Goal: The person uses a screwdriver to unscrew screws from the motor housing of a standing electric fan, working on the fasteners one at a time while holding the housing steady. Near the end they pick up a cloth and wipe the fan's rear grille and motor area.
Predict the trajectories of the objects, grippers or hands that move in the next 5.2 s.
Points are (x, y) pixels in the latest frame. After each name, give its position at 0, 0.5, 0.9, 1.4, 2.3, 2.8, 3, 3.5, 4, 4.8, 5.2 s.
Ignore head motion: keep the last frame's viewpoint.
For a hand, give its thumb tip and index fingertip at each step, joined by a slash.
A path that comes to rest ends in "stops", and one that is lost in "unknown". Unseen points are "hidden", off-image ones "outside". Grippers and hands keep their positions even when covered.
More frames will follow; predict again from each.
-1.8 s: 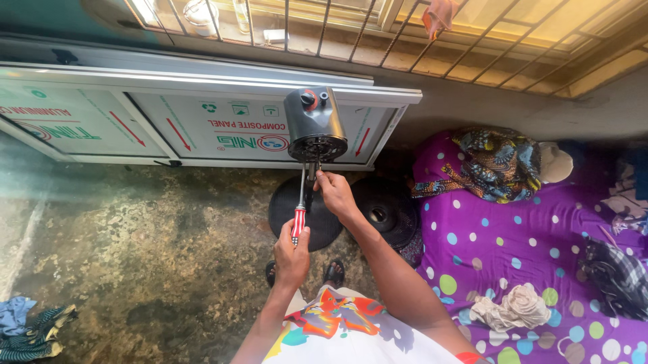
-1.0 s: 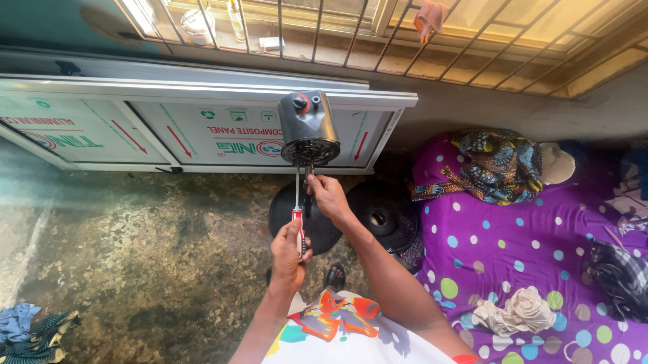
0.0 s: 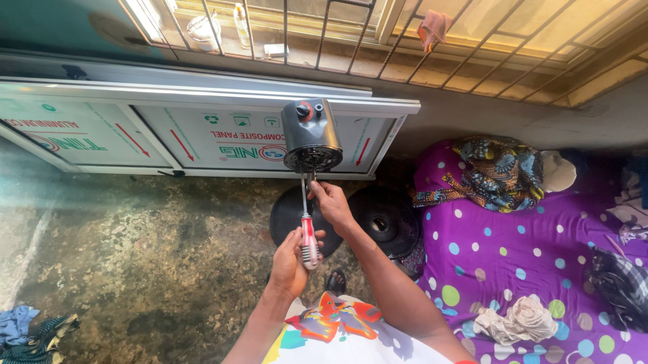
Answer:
right hand: (314, 183)/(310, 199) (315, 182)/(312, 199) (317, 183)/(314, 199) (317, 182)/(314, 199) (321, 171)/(308, 171) (317, 170)/(306, 170) (318, 169)/(304, 169) (315, 169)/(307, 169) (315, 170)/(306, 172) (315, 170)/(309, 170) (318, 170)/(311, 169)

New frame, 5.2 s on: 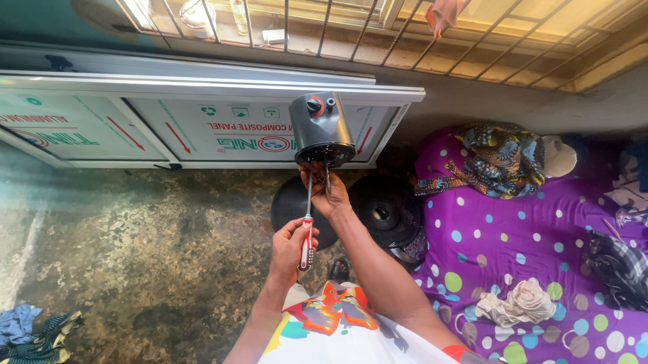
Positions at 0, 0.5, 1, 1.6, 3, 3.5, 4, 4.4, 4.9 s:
screwdriver with red and white flag-pattern handle: (308, 216) (304, 215) (292, 212) (314, 176) (303, 210) (309, 215) (309, 214) (316, 216) (317, 216)
left hand: (306, 223)/(311, 220) (294, 220)/(312, 218) (305, 224)/(300, 222) (308, 187)/(305, 166) (309, 224)/(304, 209) (312, 232)/(307, 211) (312, 230)/(306, 208) (324, 227)/(318, 220) (308, 222)/(317, 212)

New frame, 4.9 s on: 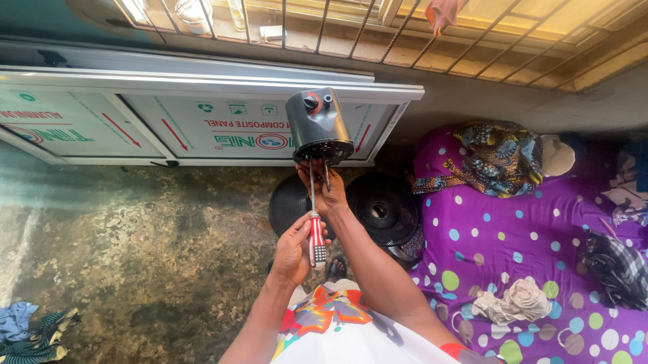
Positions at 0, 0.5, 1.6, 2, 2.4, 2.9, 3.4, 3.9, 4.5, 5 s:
screwdriver with red and white flag-pattern handle: (315, 215) (314, 214) (317, 214) (314, 214) (319, 214) (318, 213) (314, 215) (307, 214) (302, 217) (301, 218)
left hand: (306, 221)/(315, 211) (315, 223)/(315, 216) (311, 217)/(317, 212) (323, 222)/(315, 215) (312, 220)/(317, 212) (317, 223)/(320, 209) (316, 223)/(319, 208) (302, 220)/(309, 209) (299, 226)/(304, 213) (304, 224)/(303, 211)

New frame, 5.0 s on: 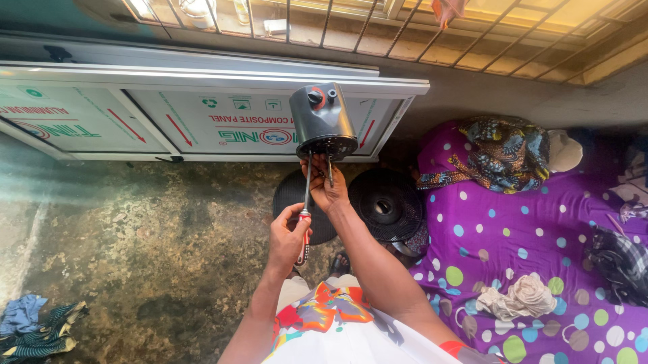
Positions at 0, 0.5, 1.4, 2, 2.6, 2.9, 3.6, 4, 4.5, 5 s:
screwdriver with red and white flag-pattern handle: (305, 212) (296, 204) (304, 171) (303, 170) (304, 170) (307, 171) (305, 173) (294, 192) (287, 226) (297, 227)
left hand: (308, 218)/(307, 206) (301, 217)/(296, 205) (311, 168)/(312, 159) (312, 167)/(313, 160) (316, 168)/(313, 159) (317, 170)/(314, 158) (315, 171)/(310, 159) (308, 190)/(302, 182) (301, 226)/(298, 219) (306, 233)/(302, 213)

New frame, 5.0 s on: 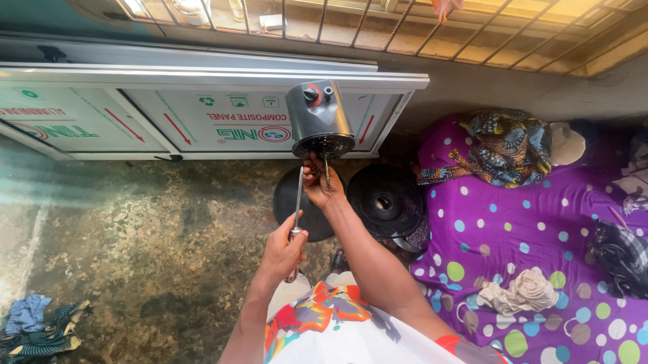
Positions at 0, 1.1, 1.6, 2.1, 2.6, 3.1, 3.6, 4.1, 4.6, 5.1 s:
screwdriver with red and white flag-pattern handle: (296, 226) (311, 210) stops
left hand: (304, 232)/(301, 212) (319, 220)/(312, 194) (319, 220)/(314, 194) (321, 219)/(317, 193) (321, 215)/(313, 192) (312, 214)/(313, 195) (310, 213)/(313, 210) (320, 236)/(321, 230) (318, 229)/(322, 223) (317, 226)/(318, 216)

